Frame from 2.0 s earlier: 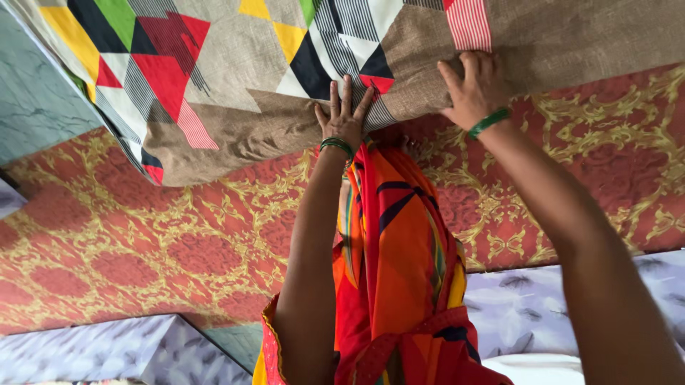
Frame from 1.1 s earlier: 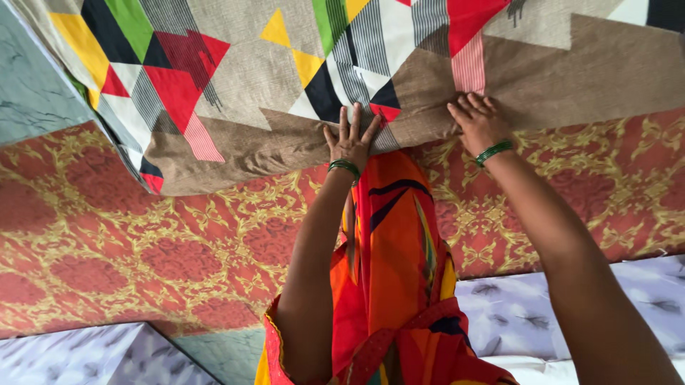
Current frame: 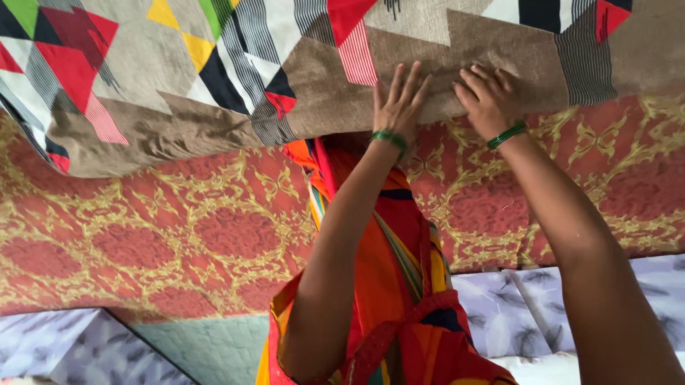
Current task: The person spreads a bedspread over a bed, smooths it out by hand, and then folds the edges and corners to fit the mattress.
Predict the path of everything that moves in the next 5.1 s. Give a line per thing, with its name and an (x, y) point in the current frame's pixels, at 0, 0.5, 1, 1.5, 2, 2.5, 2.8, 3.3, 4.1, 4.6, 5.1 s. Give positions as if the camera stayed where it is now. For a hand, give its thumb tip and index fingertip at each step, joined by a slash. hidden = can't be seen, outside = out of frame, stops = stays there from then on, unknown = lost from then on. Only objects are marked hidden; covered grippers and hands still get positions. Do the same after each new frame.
brown bedspread with colorful geometric pattern: (332, 64) hidden hidden outside outside hidden hidden hidden outside hidden hidden
left hand: (410, 132)/(424, 82) (425, 113)/(438, 70) (422, 108)/(440, 70) (418, 103)/(436, 72) (421, 105)/(438, 69) (413, 103)/(434, 72) (416, 103)/(432, 71) (419, 104)/(433, 71) (440, 131)/(436, 76) (593, 66)/(566, 8) (594, 60)/(557, 15)
right hand: (464, 95)/(454, 86) (462, 94)/(454, 82) (535, 78)/(522, 69) (522, 73)/(523, 71) (523, 73)/(522, 69) (534, 101)/(533, 66) (566, 91)/(562, 67) (568, 77)/(559, 62) (556, 86)/(553, 65) (661, 55)/(672, 19) (622, 46)/(637, 11)

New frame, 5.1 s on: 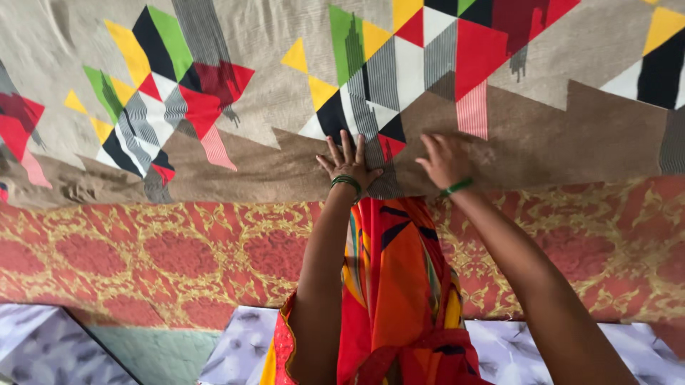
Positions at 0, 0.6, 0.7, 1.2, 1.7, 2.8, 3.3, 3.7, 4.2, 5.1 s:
brown bedspread with colorful geometric pattern: (342, 98) (226, 132) (214, 136) (191, 165) (163, 198) outside stops
left hand: (384, 172)/(362, 135) (379, 168)/(364, 136) (370, 168)/(363, 138) (365, 180)/(370, 169) (338, 177)/(338, 165) (385, 246)/(377, 218) (407, 312)/(399, 295) (391, 313)/(377, 302) (309, 320)/(279, 310) (281, 328)/(245, 334)
right hand: (420, 161)/(426, 138) (411, 155)/(409, 152) (413, 156)/(409, 152) (417, 153)/(413, 147) (415, 155)/(411, 147) (389, 232)/(384, 208) (415, 291)/(405, 269) (396, 299)/(380, 279) (309, 309)/(278, 296) (282, 329)/(240, 334)

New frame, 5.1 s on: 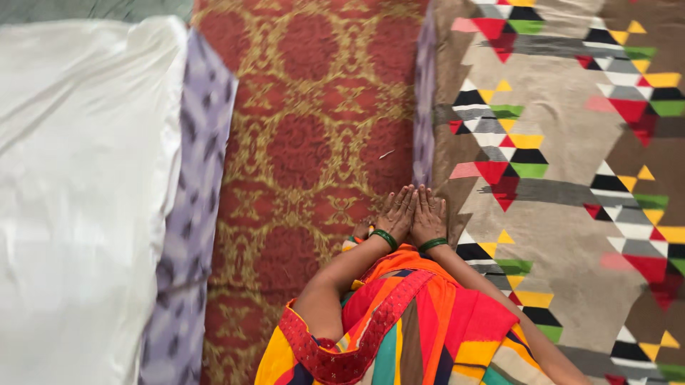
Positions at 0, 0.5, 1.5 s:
left hand: (407, 214)/(413, 191) (396, 250)/(399, 228) outside
right hand: (411, 217)/(417, 189) (398, 251)/(403, 226) outside

